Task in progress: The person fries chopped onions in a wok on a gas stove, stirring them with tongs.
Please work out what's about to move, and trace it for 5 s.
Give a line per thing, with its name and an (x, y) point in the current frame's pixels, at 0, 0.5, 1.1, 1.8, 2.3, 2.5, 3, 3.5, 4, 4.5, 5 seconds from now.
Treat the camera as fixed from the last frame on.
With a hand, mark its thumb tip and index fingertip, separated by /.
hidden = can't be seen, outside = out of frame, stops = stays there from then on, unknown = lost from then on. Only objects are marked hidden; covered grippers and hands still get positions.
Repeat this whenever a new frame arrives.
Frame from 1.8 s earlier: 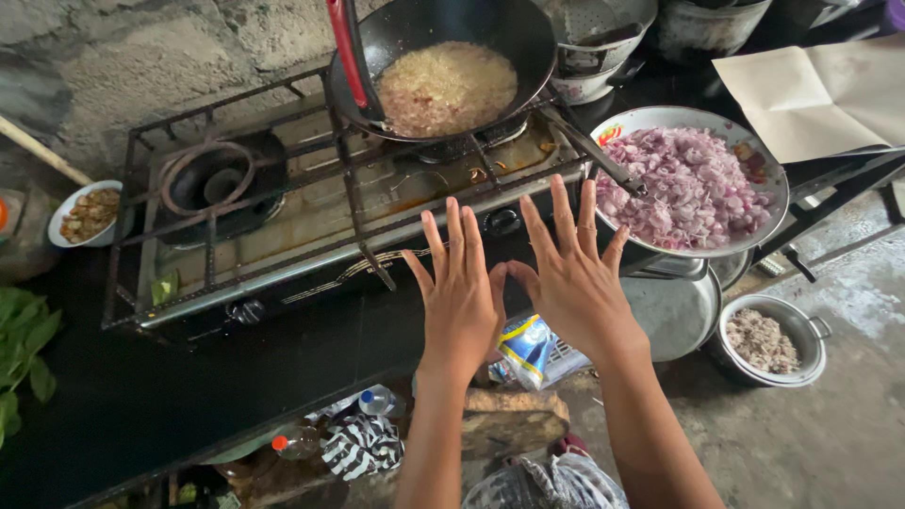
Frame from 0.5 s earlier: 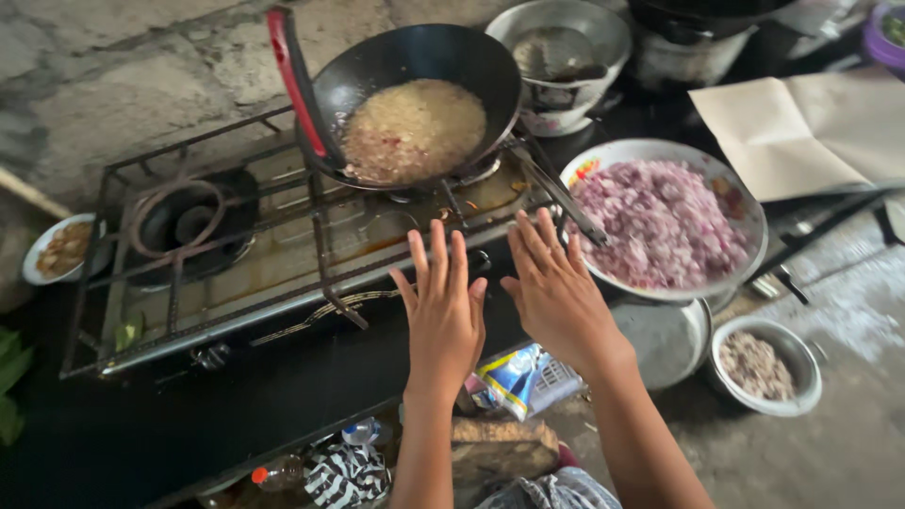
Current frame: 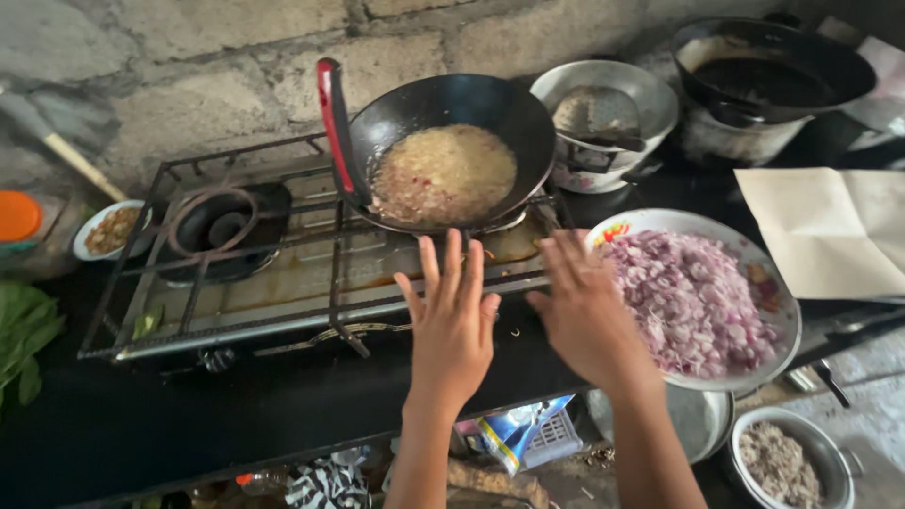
metal kitchen tongs: (561, 221) (583, 220) (491, 170) (514, 142) (541, 159) (497, 182) (444, 159) (494, 177) (441, 173) (490, 192) (465, 232)
left hand: (495, 294)/(475, 240) (479, 282)/(473, 234) (369, 158)/(355, 108) (364, 131)/(329, 68) (359, 134)/(321, 70) (361, 135)/(326, 72) (362, 137)/(326, 72) (359, 139)/(285, 79) (356, 156)/(318, 111) (341, 203)/(310, 171) (350, 222)/(316, 180)
right hand: (533, 295)/(551, 241) (588, 247)/(600, 263) (514, 212)/(521, 202) (516, 151)/(543, 149) (561, 168)/(556, 154) (523, 198)/(520, 198) (476, 168)/(468, 167) (540, 182)/(529, 185) (473, 200)/(471, 190) (509, 206)/(519, 217) (485, 257)/(497, 258)

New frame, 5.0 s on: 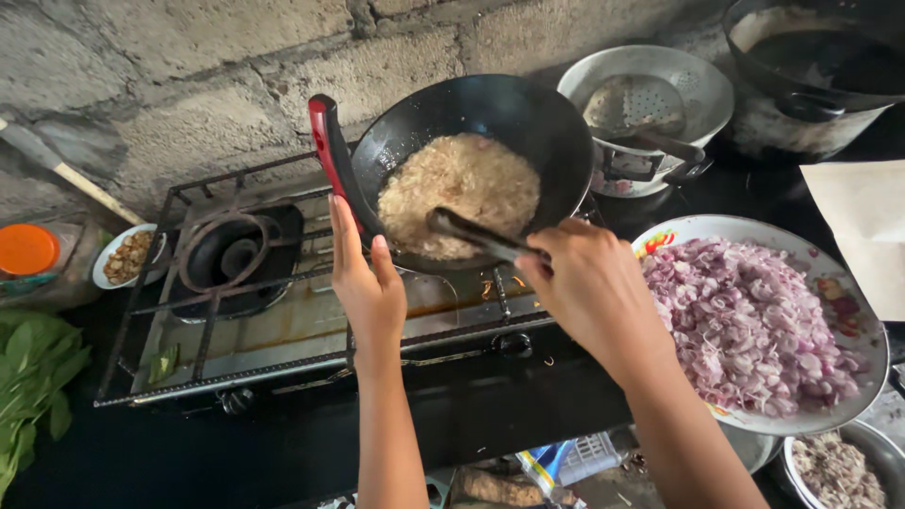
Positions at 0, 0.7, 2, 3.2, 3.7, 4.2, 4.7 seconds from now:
metal kitchen tongs: (505, 247) (478, 172) (546, 203) (532, 208) (499, 151) (536, 183) (475, 191)
right hand: (523, 262)/(536, 260) (482, 179)/(500, 171) (554, 208)/(568, 195) (545, 217)/(561, 213) (520, 151)/(526, 151) (540, 196)/(555, 183) (498, 201)/(494, 193)

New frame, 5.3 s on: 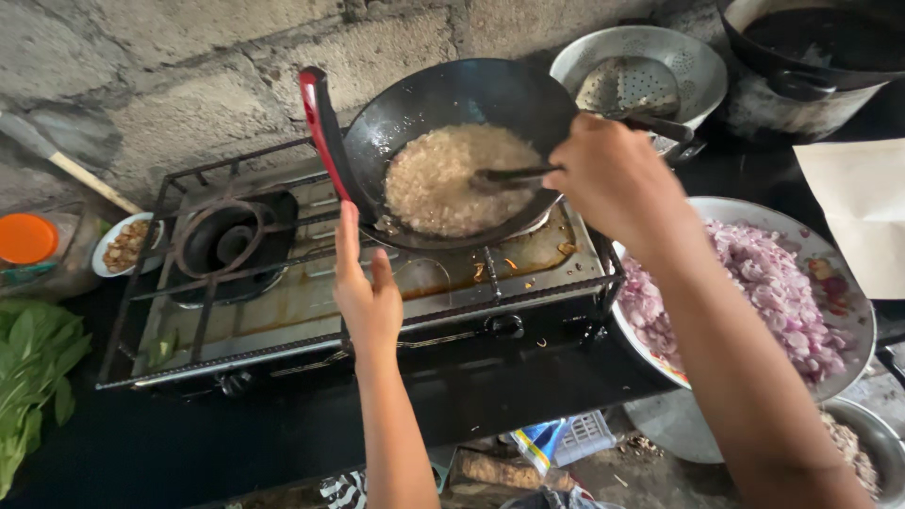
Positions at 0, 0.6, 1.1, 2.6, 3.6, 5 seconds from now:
metal kitchen tongs: (543, 177) (567, 157) (561, 165) (520, 161) (578, 114) (512, 126)
left hand: (379, 239)/(346, 203) (375, 247)/(343, 206) (372, 178)/(346, 131) (394, 205)/(367, 162) (435, 227)/(421, 189) (430, 234)/(413, 189)
right hand: (543, 179)/(556, 168) (569, 160)/(592, 157) (561, 168)/(590, 164) (529, 178)/(544, 163) (594, 111)/(610, 112) (525, 125)/(542, 122)

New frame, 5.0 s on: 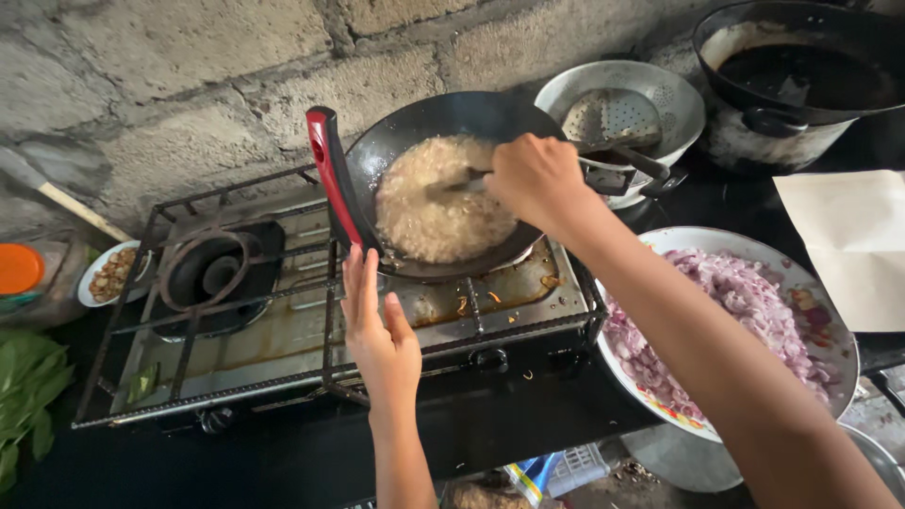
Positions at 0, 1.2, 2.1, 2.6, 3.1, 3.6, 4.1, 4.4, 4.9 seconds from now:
metal kitchen tongs: (485, 182) (529, 214) (558, 185) (541, 179) (629, 206) outside outside hidden hidden
left hand: (388, 296)/(372, 251) (380, 286)/(349, 239) (384, 280)/(358, 229) (402, 281)/(383, 224) (469, 339)/(454, 289) outside outside outside unknown
right hand: (498, 183)/(516, 181) (555, 213)/(559, 201) (574, 189)/(588, 196) (557, 212)/(581, 181) (654, 268)/(674, 249) outside outside unknown

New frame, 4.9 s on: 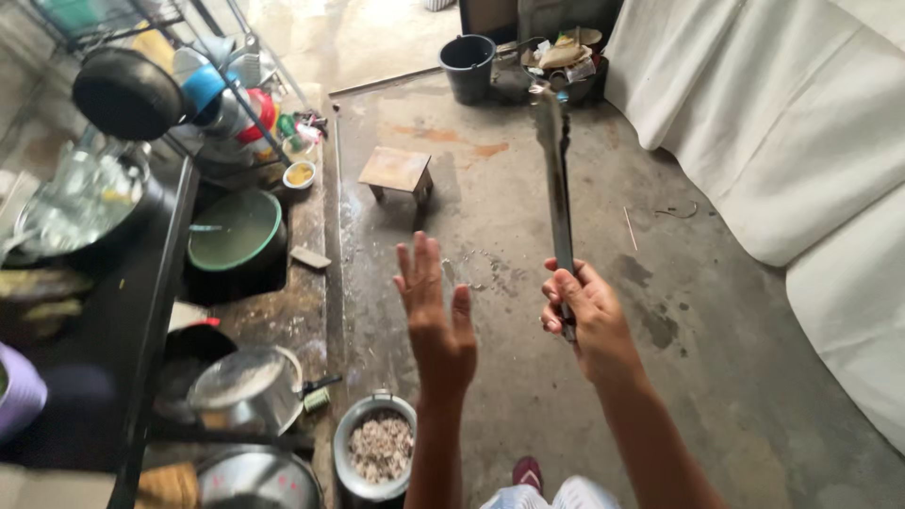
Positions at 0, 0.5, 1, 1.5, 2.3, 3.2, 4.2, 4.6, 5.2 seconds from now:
metal kitchen tongs: (559, 209) (566, 78) (514, 16) outside outside outside outside outside outside
left hand: (458, 282)/(432, 240) (499, 131)/(474, 103) (481, 54)/(457, 33) outside outside outside unknown
right hand: (560, 272)/(547, 268) (575, 135)/(562, 137) (525, 60)/(514, 65) (466, 5)/(459, 9) outside outside outside outside outside

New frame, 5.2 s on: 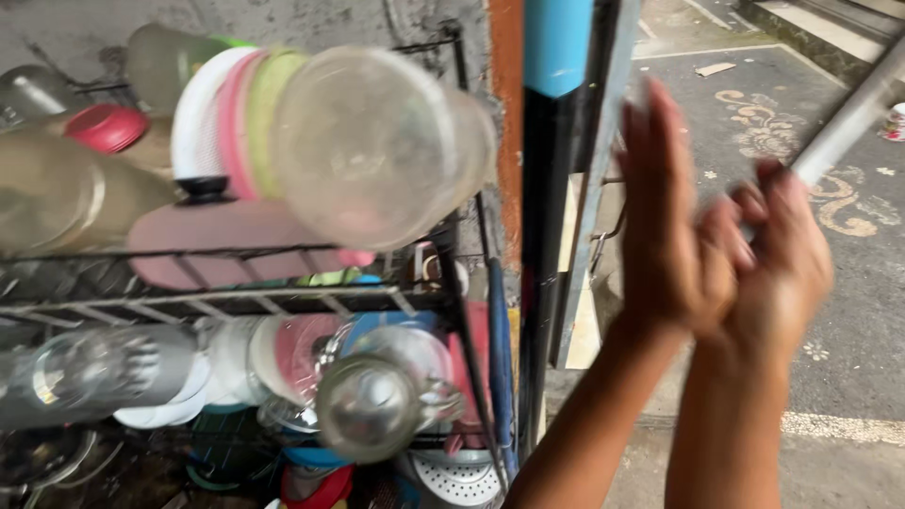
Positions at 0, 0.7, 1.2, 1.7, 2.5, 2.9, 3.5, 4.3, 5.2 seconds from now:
metal kitchen tongs: (844, 124) (622, 460) outside outside outside outside outside outside outside
left hand: (725, 184)/(669, 113) outside outside unknown
right hand: (789, 190)/(760, 175) outside/(591, 487) outside outside outside outside outside outside outside

